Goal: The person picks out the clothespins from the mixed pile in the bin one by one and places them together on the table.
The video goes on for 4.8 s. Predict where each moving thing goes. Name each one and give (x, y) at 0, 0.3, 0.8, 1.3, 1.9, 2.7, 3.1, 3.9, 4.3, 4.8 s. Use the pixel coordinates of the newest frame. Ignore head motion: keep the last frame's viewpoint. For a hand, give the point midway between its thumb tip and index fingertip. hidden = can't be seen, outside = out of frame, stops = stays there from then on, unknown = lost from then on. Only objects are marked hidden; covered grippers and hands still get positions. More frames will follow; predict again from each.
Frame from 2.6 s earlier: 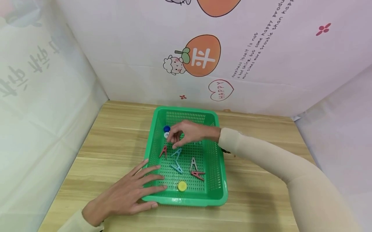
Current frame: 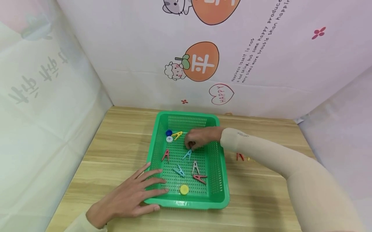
light blue clothespin: (188, 154) (188, 154) (187, 155) (191, 153) (190, 152) (188, 150) (187, 149) (186, 142) (185, 142) (189, 140)
right hand: (194, 151) (193, 150) (192, 157) (195, 154) (192, 158) (192, 153) (195, 154) (193, 146) (193, 145) (196, 143)

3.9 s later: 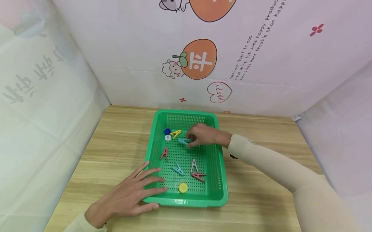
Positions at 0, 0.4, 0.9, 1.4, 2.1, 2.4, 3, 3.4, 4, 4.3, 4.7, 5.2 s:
light blue clothespin: (184, 141) (184, 140) (188, 139) (199, 138) (217, 135) (228, 134) (245, 136) (253, 141) (261, 148) stops
right hand: (191, 145) (191, 144) (194, 142) (207, 141) (224, 140) (235, 138) (252, 141) (259, 146) (267, 155) stops

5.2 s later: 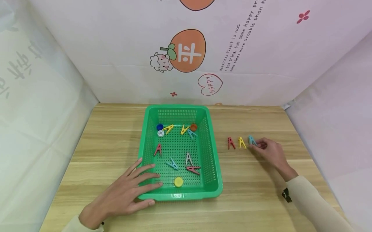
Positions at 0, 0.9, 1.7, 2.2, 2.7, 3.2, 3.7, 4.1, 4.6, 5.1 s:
right hand: (256, 146) (257, 147) (259, 145) (256, 138) (238, 124) (206, 113) (173, 113) (162, 128) (159, 141) (160, 145)

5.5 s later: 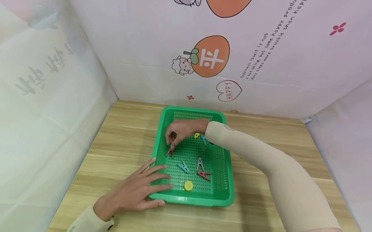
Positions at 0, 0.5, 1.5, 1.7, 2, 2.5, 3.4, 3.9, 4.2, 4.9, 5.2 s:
red clothespin: (170, 151) (170, 152) (173, 150) (176, 149) (175, 148) (175, 147) (176, 147) (175, 145) (173, 143) (172, 145) (173, 142)
right hand: (173, 148) (173, 150) (176, 149) (177, 147) (177, 145) (178, 150) (179, 147) (182, 148) (182, 146) (179, 146) (179, 143)

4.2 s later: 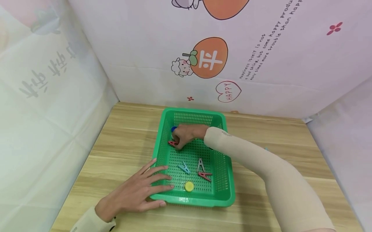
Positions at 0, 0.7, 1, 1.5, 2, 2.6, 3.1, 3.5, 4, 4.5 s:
red clothespin: (173, 144) (172, 146) (173, 143) (176, 141) (181, 138) (193, 138) (206, 137) (216, 138) (230, 138) (244, 140)
right hand: (182, 146) (179, 147) (179, 144) (184, 142) (191, 139) (201, 139) (215, 138) (225, 141) (239, 142) (253, 144)

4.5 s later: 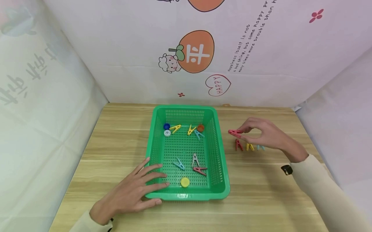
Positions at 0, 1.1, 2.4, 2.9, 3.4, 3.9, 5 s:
red clothespin: (235, 133) (262, 139) (272, 143) stops
right hand: (244, 136) (270, 143) (278, 148) stops

